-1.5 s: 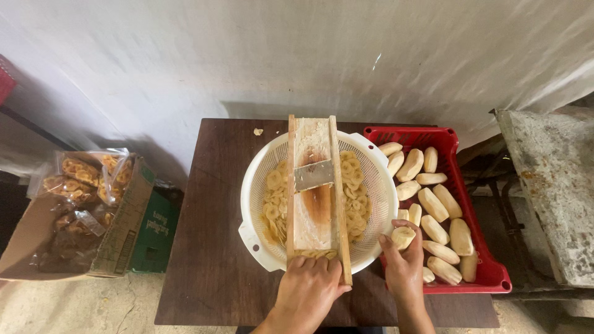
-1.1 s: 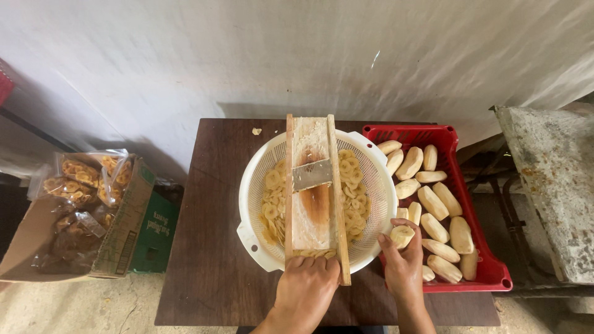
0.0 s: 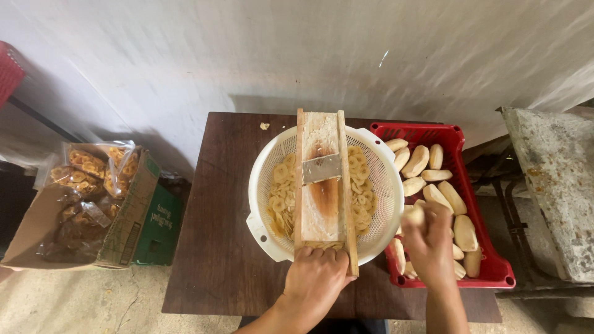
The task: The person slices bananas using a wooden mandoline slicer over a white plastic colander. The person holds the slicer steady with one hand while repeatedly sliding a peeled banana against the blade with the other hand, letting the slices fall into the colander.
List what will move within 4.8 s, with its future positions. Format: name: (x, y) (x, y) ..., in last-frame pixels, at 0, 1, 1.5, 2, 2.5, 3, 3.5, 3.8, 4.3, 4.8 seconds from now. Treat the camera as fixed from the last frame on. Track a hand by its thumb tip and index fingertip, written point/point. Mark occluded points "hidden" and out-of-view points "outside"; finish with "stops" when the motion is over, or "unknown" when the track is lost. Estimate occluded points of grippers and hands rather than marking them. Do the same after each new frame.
peeled banana: (414, 217) (328, 186) (326, 187) (327, 188) (323, 169) (328, 162) (327, 186) (321, 166) (328, 160) (325, 176)
left hand: (351, 281)/(336, 270) (348, 271)/(338, 266) (344, 267)/(337, 267) stops
right hand: (407, 218)/(422, 205) (328, 194)/(327, 170) (328, 193)/(330, 163) (328, 194)/(328, 173) (322, 169)/(319, 153) (327, 168)/(330, 145) (328, 192)/(329, 172) (322, 173)/(322, 153) (324, 165)/(330, 145) (328, 183)/(328, 164)

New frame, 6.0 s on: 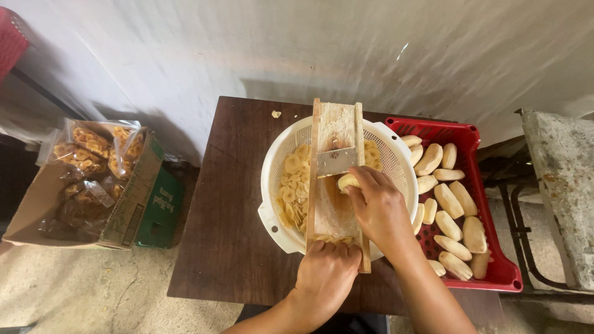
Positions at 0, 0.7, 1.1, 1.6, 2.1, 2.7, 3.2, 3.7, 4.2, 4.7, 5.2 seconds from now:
peeled banana: (349, 183) (348, 155) (343, 182) (338, 151) (346, 187) (342, 156) (345, 182) (340, 154) (345, 186) (338, 153) (344, 186)
right hand: (350, 188)/(354, 168) (352, 164)/(354, 140) (345, 188)/(348, 169) (338, 156)/(336, 136) (349, 192)/(351, 173) (342, 158)/(342, 141) (348, 186)/(349, 167) (339, 156)/(341, 134) (346, 191)/(350, 172) (336, 154)/(340, 137) (346, 192)/(349, 173)

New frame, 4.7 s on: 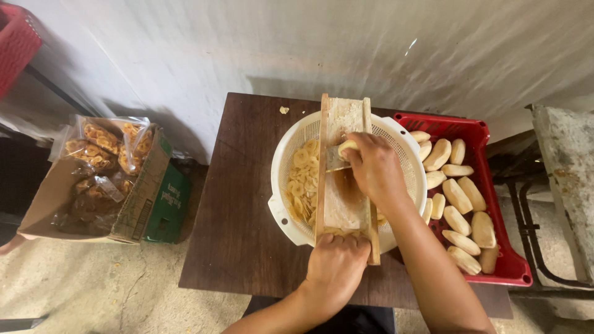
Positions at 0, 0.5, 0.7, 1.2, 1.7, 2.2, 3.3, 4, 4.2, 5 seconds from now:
peeled banana: (348, 148) (354, 181) (350, 157) (351, 147) (349, 161) (348, 145) (355, 162) (347, 141) (358, 154) (346, 141)
right hand: (346, 149)/(349, 132) (356, 187)/(359, 167) (349, 161)/(352, 146) (352, 150)/(355, 130) (350, 167)/(352, 151) (348, 147)/(352, 133) (358, 165)/(362, 148) (348, 144)/(351, 130) (357, 157)/(358, 139) (347, 143)/(347, 129)

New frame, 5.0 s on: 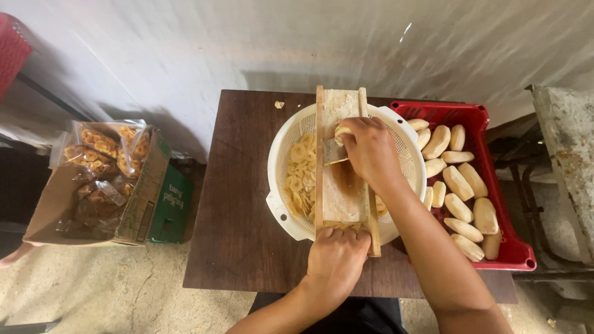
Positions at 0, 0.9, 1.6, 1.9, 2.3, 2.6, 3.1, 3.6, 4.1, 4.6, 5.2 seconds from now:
peeled banana: (342, 135) (358, 162) (343, 137) (344, 136) (351, 175) (345, 157) (348, 140) (349, 162) (342, 132) (350, 177) (343, 132)
right hand: (343, 136)/(342, 123) (362, 168)/(365, 146) (344, 143)/(343, 126) (347, 141)/(347, 123) (356, 181)/(357, 164) (349, 159)/(350, 144) (353, 143)/(356, 125) (354, 164)/(355, 151) (344, 132)/(347, 119) (356, 182)/(357, 167) (346, 133)/(348, 119)

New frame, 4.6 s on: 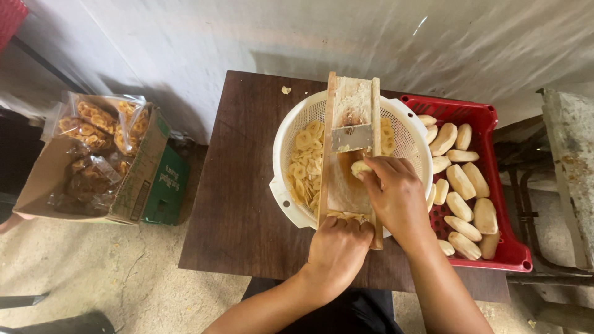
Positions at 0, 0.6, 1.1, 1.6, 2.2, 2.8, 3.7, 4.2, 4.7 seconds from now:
peeled banana: (360, 169) (356, 122) (360, 158) (351, 125) (357, 161) (358, 123) (360, 148) (353, 124) (361, 161)
right hand: (366, 174)/(368, 159) (358, 124)/(362, 110) (364, 163)/(368, 147) (352, 128)/(357, 114) (364, 166)/(364, 150) (358, 125)/(360, 110) (366, 153)/(364, 139) (356, 127)/(355, 115) (366, 169)/(367, 151)

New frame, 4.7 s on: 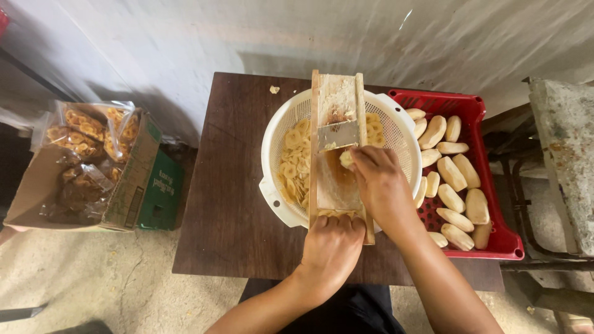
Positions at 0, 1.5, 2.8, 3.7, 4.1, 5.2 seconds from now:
peeled banana: (347, 160) (337, 129) (338, 140) (338, 153) (335, 143) (341, 151)
right hand: (352, 167)/(352, 150) (336, 135)/(340, 123) (343, 149)/(340, 139) (347, 162)/(341, 150) (340, 149)/(340, 144) (351, 160)/(345, 148)

